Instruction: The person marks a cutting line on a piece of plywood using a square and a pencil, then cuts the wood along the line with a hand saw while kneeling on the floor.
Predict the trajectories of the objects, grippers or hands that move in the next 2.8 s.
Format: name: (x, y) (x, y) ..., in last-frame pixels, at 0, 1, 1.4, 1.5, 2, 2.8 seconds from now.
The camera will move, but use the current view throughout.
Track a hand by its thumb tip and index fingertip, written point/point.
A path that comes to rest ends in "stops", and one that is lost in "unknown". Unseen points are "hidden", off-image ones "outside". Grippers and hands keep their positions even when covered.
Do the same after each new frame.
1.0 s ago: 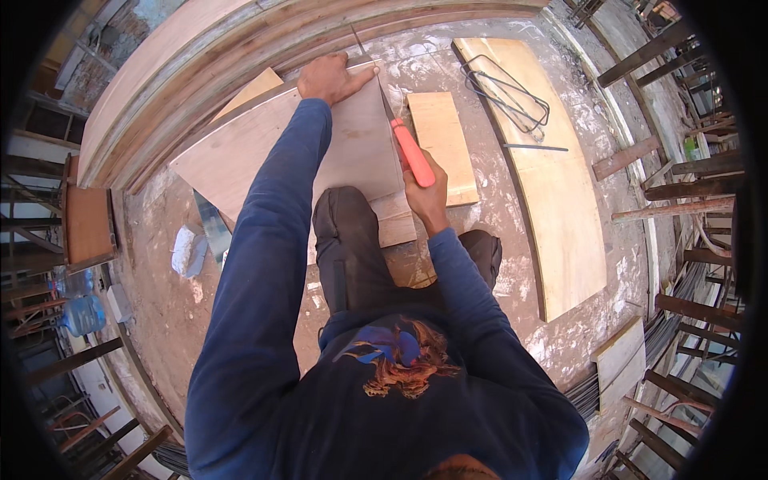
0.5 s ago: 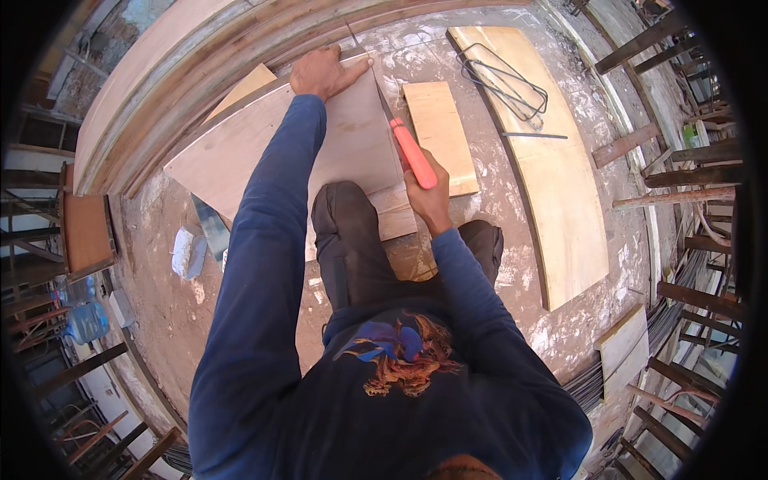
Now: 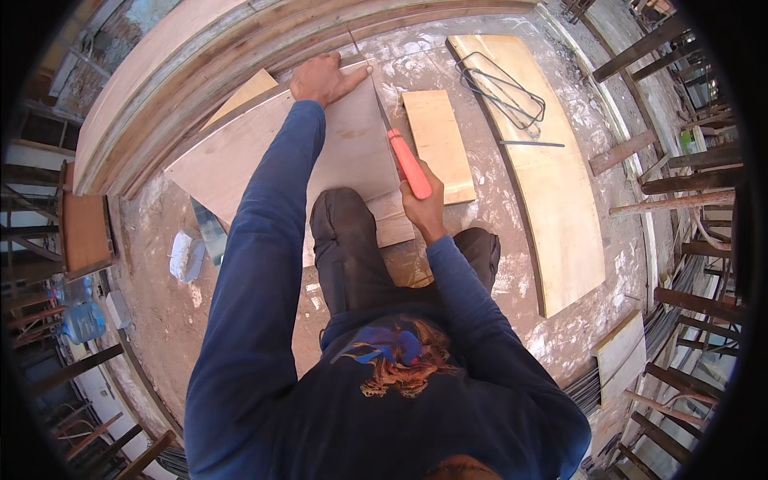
hand saw with orange handle: (395, 138) (385, 133) (392, 132) (390, 151) (395, 143) (401, 174)
left hand: (369, 70)/(332, 64) (365, 76)/(331, 63) (355, 75)/(319, 65) stops
right hand: (410, 196)/(411, 174) (397, 174)/(399, 146) (400, 176)/(404, 146) (405, 201)/(408, 172) (407, 194)/(408, 173) (416, 217)/(416, 187)

